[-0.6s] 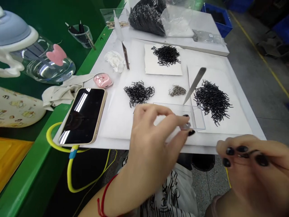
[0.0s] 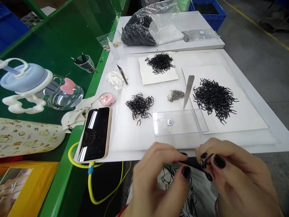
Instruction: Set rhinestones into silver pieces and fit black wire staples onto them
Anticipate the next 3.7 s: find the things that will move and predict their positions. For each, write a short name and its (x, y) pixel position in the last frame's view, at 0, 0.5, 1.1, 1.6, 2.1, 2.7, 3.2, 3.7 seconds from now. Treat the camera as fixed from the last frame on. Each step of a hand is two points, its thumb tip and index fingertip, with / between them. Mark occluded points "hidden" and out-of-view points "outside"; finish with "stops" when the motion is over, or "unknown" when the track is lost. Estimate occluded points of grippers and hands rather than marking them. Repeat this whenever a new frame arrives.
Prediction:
black wire staple: (209, 158) (190, 164) (190, 171) (188, 178) (189, 182) (193, 181) hidden hidden
left hand: (178, 161)/(187, 157) (183, 170)/(190, 176) (188, 176)/(193, 184) (189, 182)/(186, 193) (191, 186)/(184, 196) (193, 184)/(194, 193) (175, 178)/(179, 183) (133, 141)/(138, 141)
right hand: (208, 154)/(204, 162) (194, 155)/(191, 168) (189, 163)/(194, 175) (188, 169)/(198, 188) (190, 174)/(204, 195) unknown

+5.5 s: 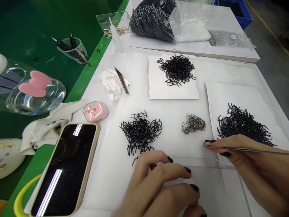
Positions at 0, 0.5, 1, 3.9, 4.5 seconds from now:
small silver piece: hidden (192, 200) (191, 196) (194, 178) (194, 178)
long steel tweezers: hidden (264, 155) (276, 155) hidden hidden

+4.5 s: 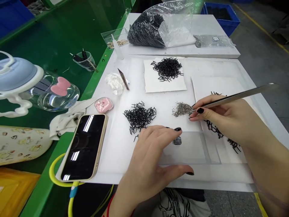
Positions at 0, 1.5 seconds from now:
long steel tweezers: (233, 98) (206, 110)

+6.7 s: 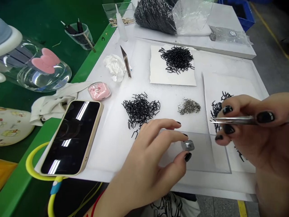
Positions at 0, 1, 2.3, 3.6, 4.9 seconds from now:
left hand: (180, 152)/(187, 143) (182, 154)/(189, 143) (183, 154)/(189, 144) (186, 153)/(189, 141) (186, 153)/(190, 143)

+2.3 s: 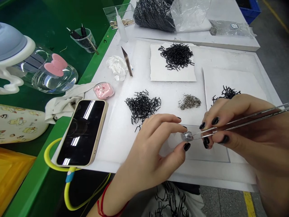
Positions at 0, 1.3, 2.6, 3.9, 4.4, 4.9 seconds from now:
long steel tweezers: (242, 122) (243, 123) (241, 124) (237, 126) stops
right hand: (208, 134)/(218, 131) (209, 134)/(224, 132) (208, 135)/(220, 132) stops

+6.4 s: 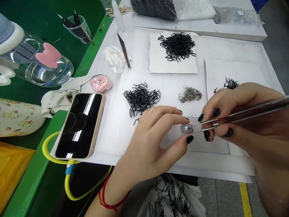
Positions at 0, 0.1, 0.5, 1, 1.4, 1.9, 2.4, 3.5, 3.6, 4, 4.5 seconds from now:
right hand: (207, 129)/(219, 123) (207, 128)/(219, 122) (208, 128)/(221, 119) (208, 130)/(220, 120) (212, 130)/(225, 122) (211, 131)/(223, 122) (210, 131)/(222, 123) (207, 130)/(219, 123) (207, 129)/(218, 122) (211, 132)/(223, 125) (205, 130)/(216, 122)

